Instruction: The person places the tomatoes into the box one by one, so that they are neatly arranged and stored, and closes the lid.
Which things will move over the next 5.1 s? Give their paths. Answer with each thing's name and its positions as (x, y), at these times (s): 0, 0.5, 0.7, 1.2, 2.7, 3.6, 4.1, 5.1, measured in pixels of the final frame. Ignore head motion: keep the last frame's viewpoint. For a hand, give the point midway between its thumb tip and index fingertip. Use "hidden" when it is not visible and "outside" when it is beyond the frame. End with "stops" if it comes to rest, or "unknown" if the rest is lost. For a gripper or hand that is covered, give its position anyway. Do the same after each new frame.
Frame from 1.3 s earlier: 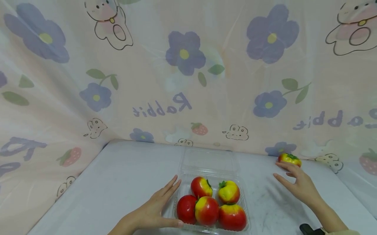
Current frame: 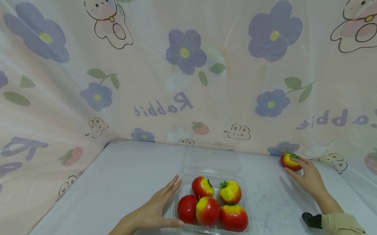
red and yellow tomato: (292, 162) (291, 161) (292, 161) (291, 162) (289, 161) (287, 162) (283, 161) (274, 161)
right hand: (292, 165) (293, 163) (293, 163) (290, 159) (287, 160) (284, 164) (280, 163) (272, 165)

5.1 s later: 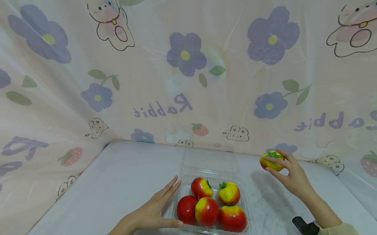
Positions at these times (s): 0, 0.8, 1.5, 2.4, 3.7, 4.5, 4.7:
red and yellow tomato: (272, 161) (265, 163) (257, 165) (245, 172) (225, 182) (217, 185) (217, 186)
right hand: (270, 166) (263, 168) (255, 172) (242, 180) (223, 191) (218, 195) (216, 194)

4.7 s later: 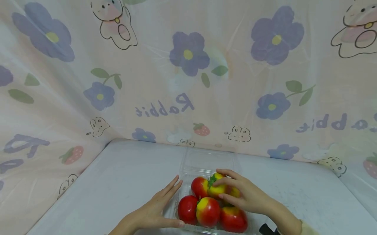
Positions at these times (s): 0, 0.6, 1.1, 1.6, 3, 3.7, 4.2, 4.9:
red and yellow tomato: (219, 186) (211, 190) stops
red and yellow tomato: (200, 187) (192, 184) stops
right hand: (218, 194) (212, 193) (217, 189) (229, 182) (241, 166) (240, 166) (241, 164) (242, 160)

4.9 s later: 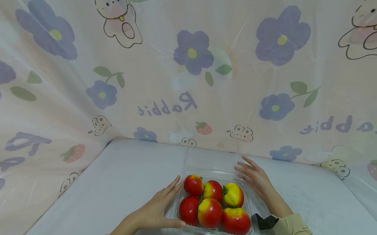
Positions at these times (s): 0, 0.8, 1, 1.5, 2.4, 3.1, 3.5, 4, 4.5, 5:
left hand: (187, 202) (187, 202) (187, 201) (188, 201) (188, 201) (188, 202) (187, 202) (187, 202) (187, 197) (179, 173)
right hand: (245, 161) (245, 159) (245, 159) (245, 157) (249, 155) (252, 156) (252, 159) (254, 163) (256, 167) (258, 171)

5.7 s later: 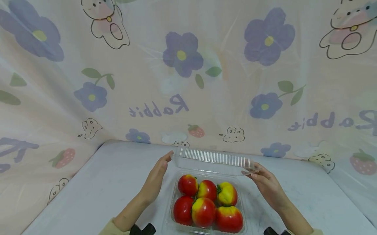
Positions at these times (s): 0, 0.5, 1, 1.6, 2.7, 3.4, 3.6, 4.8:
clear plastic box with hinged lid: (210, 191) (210, 191) (210, 192) (210, 196) (209, 200) stops
left hand: (171, 158) (173, 153) (175, 156) (176, 162) (178, 177) (177, 188) (176, 190) (174, 199)
right hand: (251, 168) (251, 168) (254, 167) (252, 170) (249, 185) (248, 197) (247, 198) (249, 204)

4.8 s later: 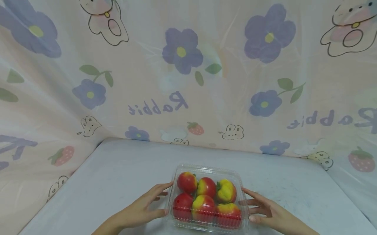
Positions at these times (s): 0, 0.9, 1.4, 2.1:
right hand: (248, 201) (249, 210) stops

